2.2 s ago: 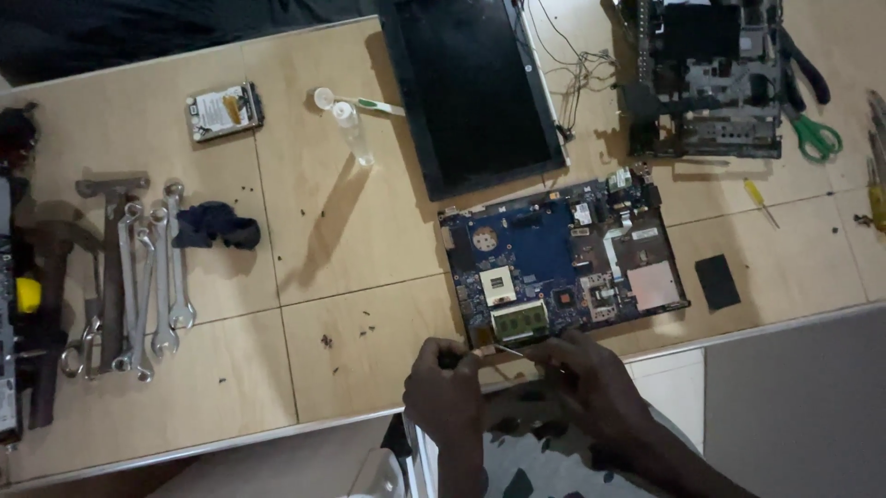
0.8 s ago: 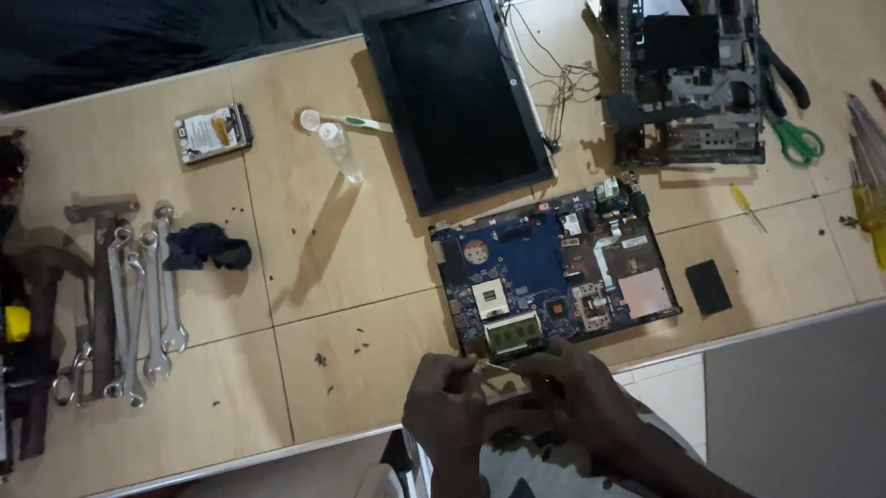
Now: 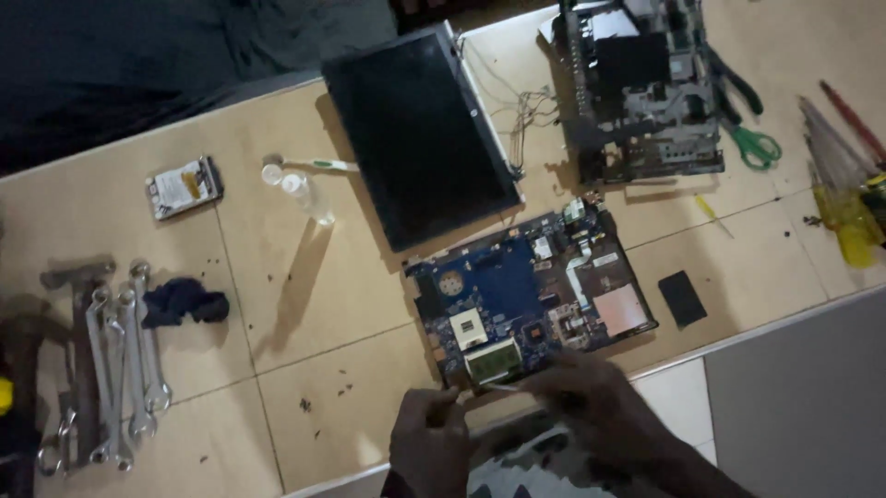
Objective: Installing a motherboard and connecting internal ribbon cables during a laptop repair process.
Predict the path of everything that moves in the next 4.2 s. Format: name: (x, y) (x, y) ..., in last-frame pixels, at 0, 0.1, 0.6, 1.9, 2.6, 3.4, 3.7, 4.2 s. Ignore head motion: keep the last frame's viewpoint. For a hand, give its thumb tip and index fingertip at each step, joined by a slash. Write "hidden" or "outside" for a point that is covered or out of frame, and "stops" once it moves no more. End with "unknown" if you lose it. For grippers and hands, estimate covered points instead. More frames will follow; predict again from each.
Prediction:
thin metal rod tool: (512, 389) (566, 362) (713, 243) (719, 253) stops
left hand: (458, 404)/(456, 398) (462, 400)/(454, 400) (472, 318)/(465, 296) (543, 267)/(526, 226) (436, 286)/(409, 269) (429, 280)/(417, 275) (426, 278)/(415, 274) (428, 285)/(416, 285)
right hand: (549, 396)/(529, 384) (599, 356)/(585, 345) (726, 255)/(728, 251) (625, 210)/(623, 210) (621, 217)/(617, 212) (622, 218)/(613, 216) (618, 217)/(615, 216) (618, 226)/(617, 227)

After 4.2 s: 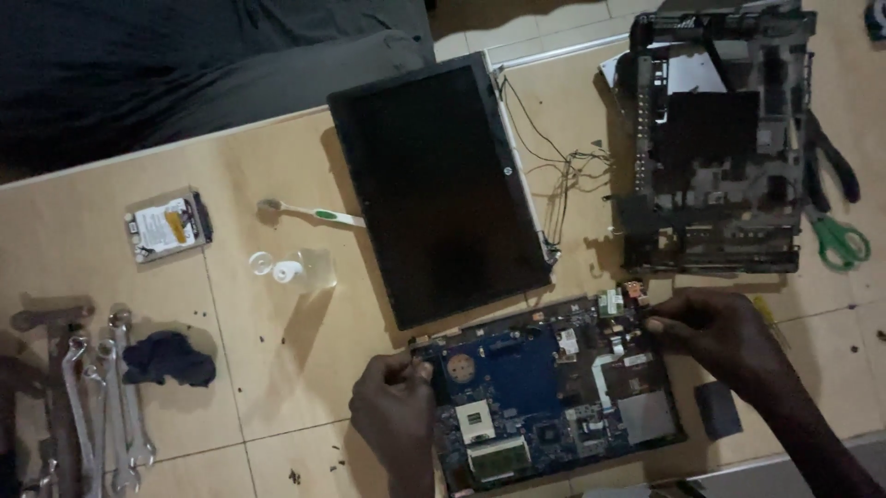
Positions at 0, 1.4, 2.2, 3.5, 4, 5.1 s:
laptop base with blue motherboard: (547, 391) (563, 369) (556, 350) (542, 408) (535, 424) (591, 466)
left hand: (426, 367)/(413, 365) (628, 323)/(602, 297) (636, 323)/(617, 305) (403, 395)/(383, 385) (435, 413)/(434, 402) (445, 410)/(449, 413)
right hand: (649, 326)/(648, 324) (650, 299)/(647, 286) (669, 296)/(648, 306) (661, 356)/(651, 344) (662, 345)/(663, 333) (681, 362)/(651, 309)

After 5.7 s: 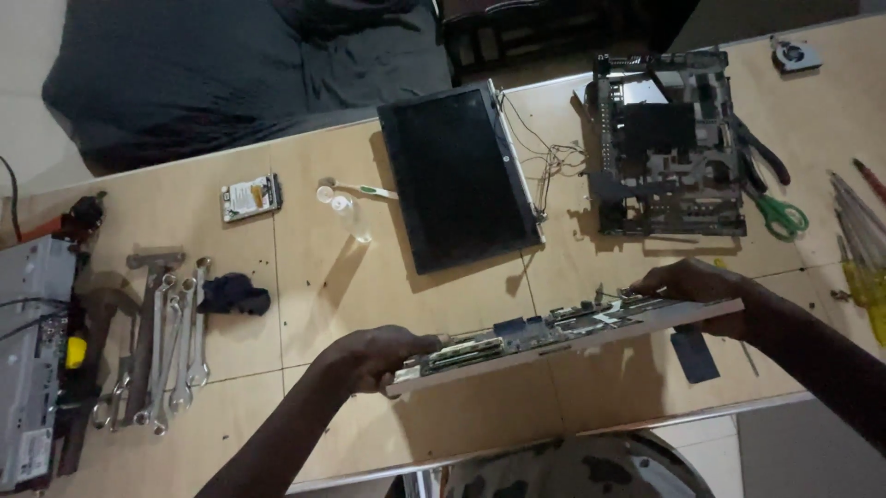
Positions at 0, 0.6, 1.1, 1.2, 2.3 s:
laptop base with blue motherboard: (554, 336) (587, 329) (616, 332) (614, 330) (539, 356)
left hand: (446, 338)/(432, 364) (446, 316)/(437, 336) (463, 304)/(463, 338) (460, 299)/(459, 333) (454, 311)/(462, 300)
right hand: (640, 280)/(626, 298) (746, 270)/(701, 273) (759, 271)/(720, 252) (732, 282)/(692, 260) (612, 326)/(586, 206)

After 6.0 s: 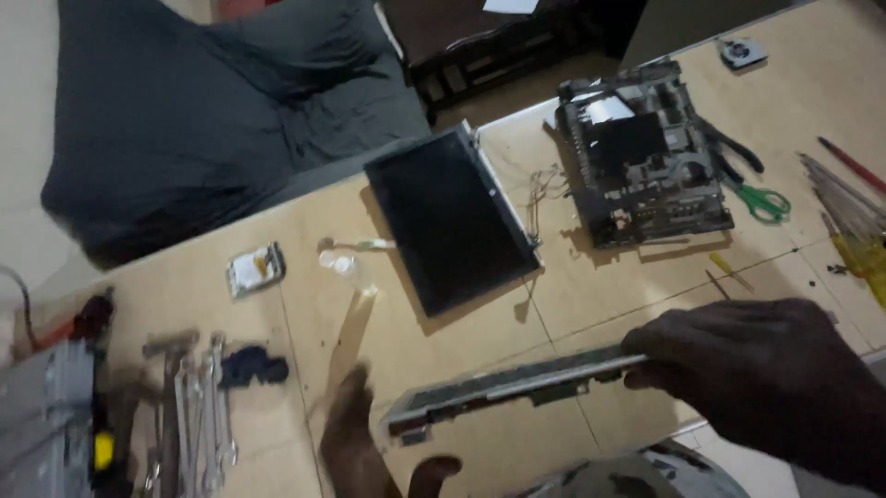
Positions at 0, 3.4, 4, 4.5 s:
laptop base with blue motherboard: (519, 386) (567, 363) (594, 401) (570, 389)
left hand: (456, 451)/(345, 381) (423, 358)/(474, 370) (469, 390)/(469, 390) (475, 392)/(464, 388)
right hand: (635, 378)/(631, 357) (746, 333)/(693, 311) (660, 299)/(641, 274) (657, 300)/(628, 268)

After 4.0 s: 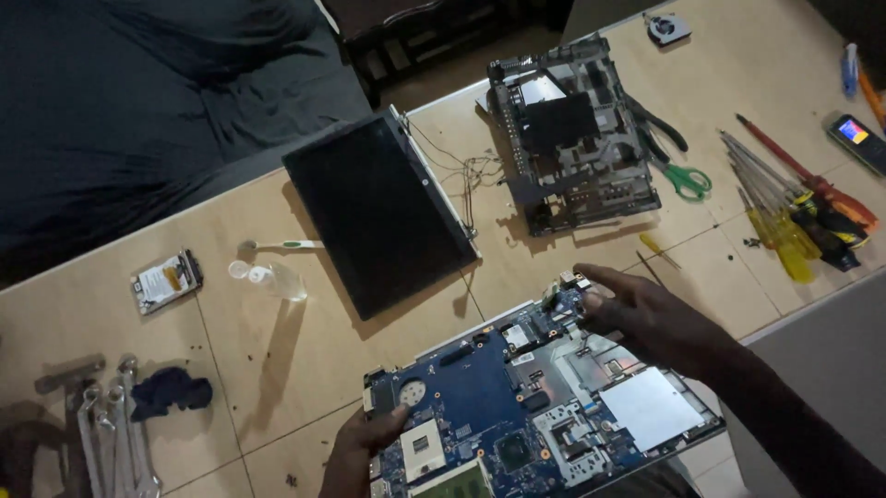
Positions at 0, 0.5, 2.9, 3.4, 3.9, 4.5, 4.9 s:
laptop base with blue motherboard: (529, 408) (506, 398) (489, 369) (483, 370) (479, 367) (482, 362) (484, 370)
left hand: (404, 409)/(407, 405) (413, 408)/(403, 402) (413, 386)/(378, 395) (412, 387)/(374, 401) (410, 386)/(368, 400) (427, 372)/(397, 361) (492, 321)/(483, 300)

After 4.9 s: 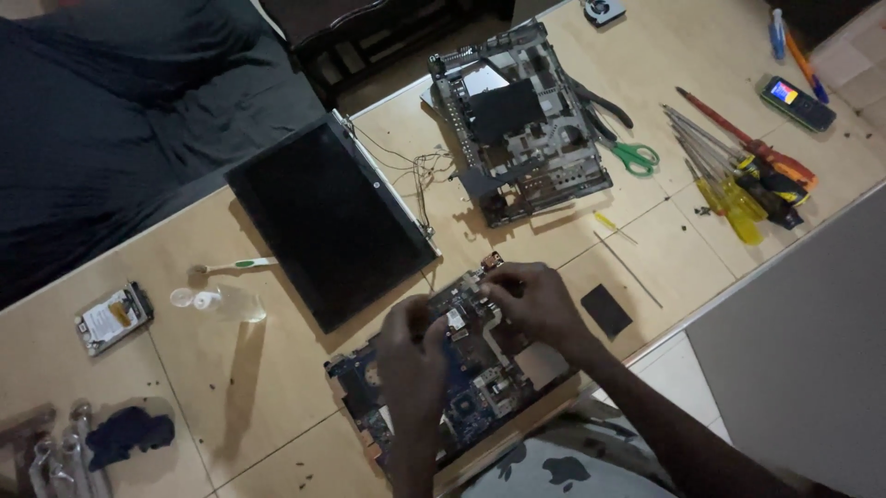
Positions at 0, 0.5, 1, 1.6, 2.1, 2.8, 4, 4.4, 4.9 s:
left hand: (443, 323)/(432, 303) (472, 287)/(468, 280) (470, 280)/(469, 274) (486, 271)/(486, 262) (492, 279)/(488, 274) (490, 281)/(482, 264) (494, 289)/(485, 265) stops
right hand: (483, 288)/(482, 285) (500, 279)/(496, 268) (501, 298)/(504, 285) (546, 278)/(544, 267) (508, 292)/(511, 277) (497, 283)/(500, 265) (513, 269)/(511, 257) (505, 269)/(507, 258) (498, 272)/(503, 263)

